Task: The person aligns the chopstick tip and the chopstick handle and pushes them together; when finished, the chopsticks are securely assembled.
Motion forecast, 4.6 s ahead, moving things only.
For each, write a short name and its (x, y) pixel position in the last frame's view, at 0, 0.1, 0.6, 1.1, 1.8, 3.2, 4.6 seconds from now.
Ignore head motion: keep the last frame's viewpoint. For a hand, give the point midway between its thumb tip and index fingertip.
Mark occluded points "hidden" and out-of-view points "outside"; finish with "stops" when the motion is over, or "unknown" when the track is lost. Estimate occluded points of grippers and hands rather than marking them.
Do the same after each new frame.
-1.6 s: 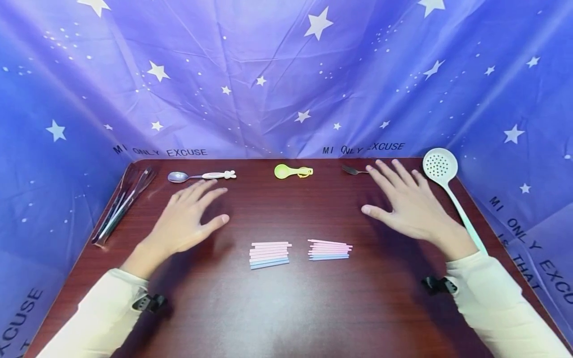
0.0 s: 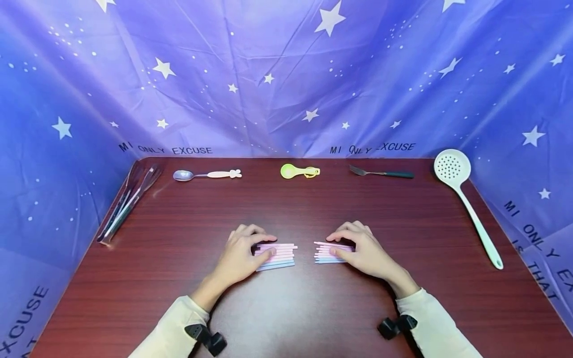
pink chopstick handle: (276, 245) (276, 245) (276, 244) (276, 245) (275, 246) (283, 235) (283, 237)
pink chopstick tip: (333, 244) (333, 244) (334, 245) (335, 246) (336, 246) (323, 236) (319, 237)
left hand: (279, 247) (279, 247) (279, 248) (278, 248) (279, 249) (287, 238) (290, 240)
right hand: (333, 247) (333, 247) (333, 249) (334, 249) (336, 248) (322, 239) (318, 241)

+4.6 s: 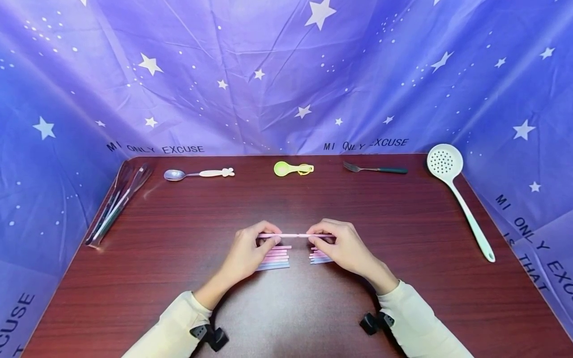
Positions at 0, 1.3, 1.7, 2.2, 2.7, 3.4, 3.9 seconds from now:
left hand: (284, 239) (284, 240) (284, 240) (287, 240) (289, 242) (289, 242) (271, 234)

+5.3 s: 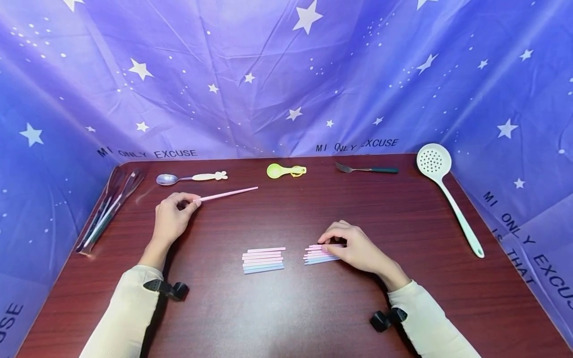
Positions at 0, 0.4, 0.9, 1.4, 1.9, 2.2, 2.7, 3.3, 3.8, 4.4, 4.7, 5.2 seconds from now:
pink chopstick handle: (267, 250) (267, 250) (267, 250) (267, 250) (267, 250) (267, 248) (265, 245) (266, 245) (267, 245) (268, 236) (271, 233) (274, 236)
pink chopstick tip: (324, 246) (324, 246) (324, 246) (324, 246) (324, 246) (326, 244) (325, 243) (326, 243) (327, 241) (325, 235) (317, 234) (314, 236)
left hand: (201, 200) (203, 199) (204, 198) (246, 225) (271, 252) (272, 254) (272, 253) (271, 253) (272, 251) (272, 241) (275, 239) (278, 240)
right hand: (326, 247) (325, 248) (324, 248) (324, 249) (324, 248) (324, 248) (324, 247) (325, 247) (325, 245) (320, 239) (313, 238) (309, 241)

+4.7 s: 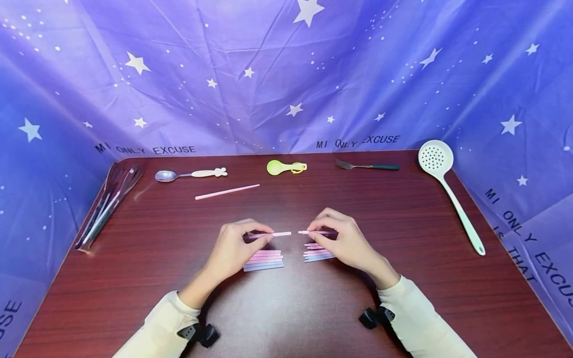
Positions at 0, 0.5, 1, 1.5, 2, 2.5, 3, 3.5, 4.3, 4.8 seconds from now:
pink chopstick handle: (270, 235) (272, 237) (273, 238) (275, 241) (275, 241) (276, 243) (276, 242) (268, 240) (217, 213) (215, 204)
pink chopstick tip: (318, 233) (314, 235) (311, 237) (310, 239) (310, 239) (309, 240) (310, 241) (308, 237) (254, 203) (247, 196)
left hand: (275, 236) (278, 238) (279, 240) (283, 243) (283, 244) (284, 245) (284, 245) (264, 244) (212, 216) (207, 208)
right hand: (313, 236) (309, 238) (307, 241) (305, 243) (304, 244) (303, 245) (303, 245) (308, 242) (324, 245) (328, 249)

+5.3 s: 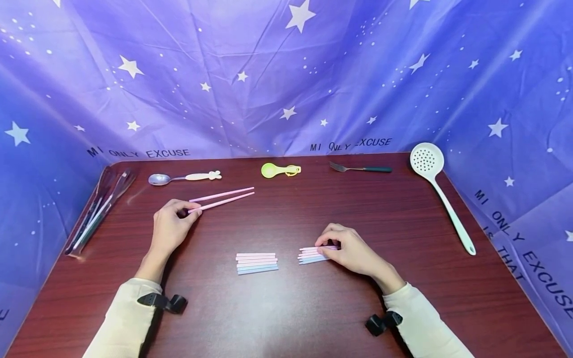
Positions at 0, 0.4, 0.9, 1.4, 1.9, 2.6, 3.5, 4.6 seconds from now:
pink chopstick handle: (256, 254) (256, 254) (256, 254) (256, 254) (256, 254) (256, 254) (254, 253) (258, 235)
pink chopstick tip: (315, 249) (315, 249) (315, 249) (315, 249) (315, 249) (315, 249) (317, 248) (314, 235)
left hand: (201, 208) (199, 206) (200, 204) (200, 203) (204, 206) (256, 247) (261, 258) (264, 237)
right hand: (321, 251) (321, 250) (321, 250) (321, 251) (321, 251) (321, 250) (322, 250) (316, 238)

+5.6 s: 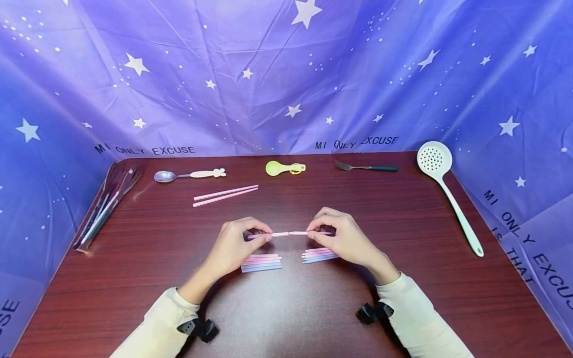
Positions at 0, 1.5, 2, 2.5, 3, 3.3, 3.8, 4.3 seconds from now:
left hand: (274, 236) (279, 236) (280, 238) (280, 238) (282, 239) (282, 239) (277, 238) (252, 236)

